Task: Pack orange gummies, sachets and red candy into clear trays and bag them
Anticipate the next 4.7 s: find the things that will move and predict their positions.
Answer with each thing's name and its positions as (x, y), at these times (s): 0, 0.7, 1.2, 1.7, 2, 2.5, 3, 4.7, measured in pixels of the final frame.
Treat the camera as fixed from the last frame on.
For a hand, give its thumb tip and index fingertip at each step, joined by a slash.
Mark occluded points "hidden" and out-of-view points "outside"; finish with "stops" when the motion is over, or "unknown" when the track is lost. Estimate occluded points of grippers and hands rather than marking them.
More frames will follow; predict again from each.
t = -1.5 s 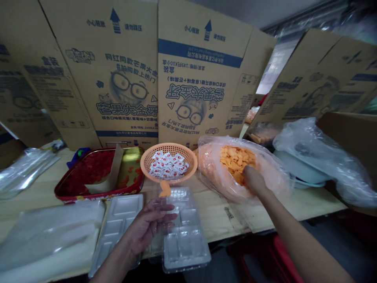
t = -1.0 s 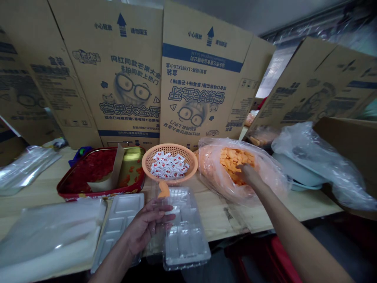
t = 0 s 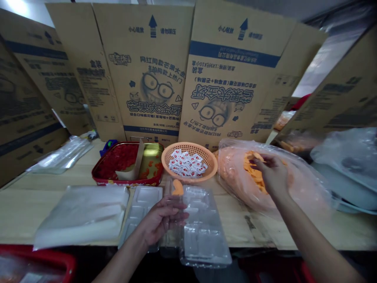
clear compartment tray: (174, 214) (160, 221) (140, 212) (138, 212) (135, 211) (127, 228) (119, 220) (81, 211)
orange mango-shaped gummy: (178, 187) (160, 191) (138, 188) (134, 188) (129, 189) (117, 194) (104, 200) (59, 205)
orange mango-shaped gummy: (257, 157) (168, 192) (149, 185) (144, 185) (139, 186) (127, 190) (114, 193) (73, 197)
white sachet with red print: hidden hidden hidden hidden (165, 159) (116, 220) (105, 220) (65, 220)
white sachet with red print: hidden hidden hidden hidden (167, 155) (147, 175) (118, 204) (87, 205)
left hand: (177, 212)/(178, 199) (159, 217)/(159, 199) (138, 214)/(142, 197) (133, 213)/(137, 196) (128, 221)/(134, 198) (115, 239)/(123, 207) (102, 237)/(109, 206) (60, 233)/(67, 208)
right hand: (251, 158)/(253, 157) (175, 194)/(166, 192) (184, 173)/(180, 167) (184, 172)/(181, 170) (165, 163)/(168, 165) (114, 210)/(109, 217) (121, 192)/(114, 189) (147, 171)/(146, 173)

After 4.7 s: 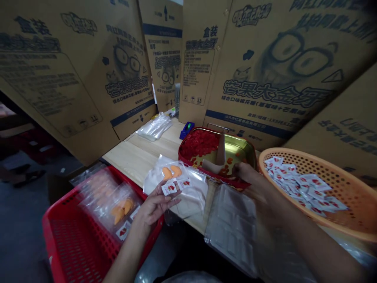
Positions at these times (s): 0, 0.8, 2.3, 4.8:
clear compartment tray: (181, 187) (181, 187) (172, 179) (178, 181)
orange mango-shaped gummy: (167, 173) (166, 170) (157, 165) (165, 165)
orange mango-shaped gummy: (176, 171) (176, 168) (166, 162) (173, 162)
white sachet with red print: (170, 188) (170, 186) (162, 177) (169, 178)
white sachet with red print: (186, 183) (185, 180) (175, 173) (183, 172)
small orange-red candy: hidden (194, 198) (185, 186) (192, 188)
small orange-red candy: hidden hidden (165, 194) (175, 201)
left hand: (170, 199)/(169, 177) (172, 196)/(170, 177) (164, 186)/(162, 170) (170, 188)/(168, 171)
right hand: (233, 170)/(234, 172) (197, 192)/(192, 196) (230, 169)/(230, 175) (232, 167)/(233, 168)

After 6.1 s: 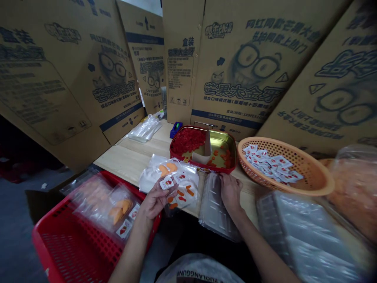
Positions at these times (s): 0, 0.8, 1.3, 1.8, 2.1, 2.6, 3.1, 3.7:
small orange-red candy: (190, 192) (190, 195) (190, 196) (187, 193) (184, 184) stops
small orange-red candy: (173, 205) (173, 208) (174, 209) (171, 204) (171, 202) (171, 198) (170, 195) (170, 195)
left hand: (169, 192)/(167, 175) (169, 194)/(166, 176) (169, 196)/(166, 176) (168, 192)/(167, 175) (168, 181)/(160, 170) (197, 182)/(195, 179) (219, 190)/(217, 189) (223, 192)/(220, 190)
right hand: (222, 177)/(220, 175) (222, 176)/(219, 175) (223, 174)/(223, 176) (220, 171)/(222, 174) (219, 170)/(221, 174) (228, 172)/(224, 173) (233, 171)/(227, 172) (233, 171)/(228, 172)

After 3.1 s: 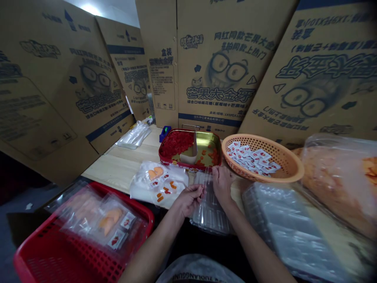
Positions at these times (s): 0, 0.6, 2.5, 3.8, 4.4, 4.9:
clear compartment tray: (161, 183) (161, 183) (161, 183) (180, 186) (204, 181) (205, 182)
orange mango-shaped gummy: (152, 175) (152, 175) (152, 175) (173, 166) (202, 158) (204, 159)
orange mango-shaped gummy: (158, 171) (158, 171) (158, 171) (183, 166) (213, 161) (215, 163)
white sachet with red print: (155, 184) (155, 184) hidden (172, 181) (198, 172) (199, 174)
white sachet with red print: (166, 177) (166, 177) hidden (188, 181) (213, 179) (215, 181)
small orange-red candy: (173, 186) (173, 186) (173, 186) (192, 204) (211, 200) (211, 203)
small orange-red candy: (160, 198) (160, 198) (160, 198) (169, 206) (187, 192) (188, 194)
clear plastic tray lid: (210, 202) (210, 202) (165, 185) (181, 185) (204, 180) (206, 180)
clear plastic sleeve bag: (144, 186) (144, 186) (144, 186) (144, 186) (144, 186) (161, 180)
left hand: (204, 187)/(203, 187) (207, 189)/(205, 187) (151, 182)/(144, 175) (159, 166)/(163, 169) (164, 178)/(167, 178) (163, 178)/(167, 178)

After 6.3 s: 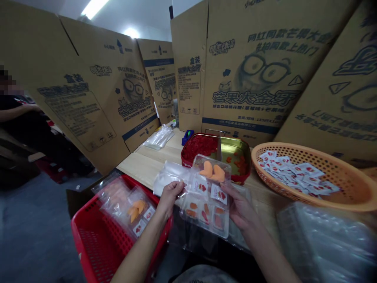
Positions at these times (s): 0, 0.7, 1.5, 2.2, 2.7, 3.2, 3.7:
clear compartment tray: (209, 195) (219, 156) (213, 166) (205, 170) (193, 186) (184, 207) (167, 231)
orange mango-shaped gummy: (207, 169) (231, 143) (218, 150) (207, 153) (188, 169) (179, 188) (158, 227)
orange mango-shaped gummy: (219, 174) (239, 150) (228, 156) (218, 157) (200, 170) (191, 190) (172, 225)
white sachet with red print: (201, 187) (214, 148) (204, 164) (197, 168) (183, 189) (174, 213) hidden
white sachet with red print: (220, 194) (226, 163) (220, 175) (212, 175) (203, 192) (193, 213) hidden
small orange-red candy: (217, 222) (214, 207) (210, 191) hidden hidden hidden hidden
small orange-red candy: (191, 213) (194, 158) (190, 180) hidden hidden hidden hidden
clear plastic tray lid: (209, 193) (219, 154) (213, 165) (205, 169) (193, 184) (184, 206) (165, 229)
clear plastic sleeve bag: (193, 220) (192, 193) (200, 203) (197, 199) (181, 202) (174, 212) (144, 242)
left hand: (183, 181)/(184, 186) (190, 197)/(183, 198) (184, 189)/(183, 192) (181, 191)/(182, 185) (176, 191)/(176, 185) (172, 193)/(173, 185) (154, 205)/(159, 206)
right hand: (221, 186)/(221, 181) (231, 156)/(234, 152) (224, 167)/(228, 163) (217, 170)/(220, 163) (199, 187)/(200, 173) unknown

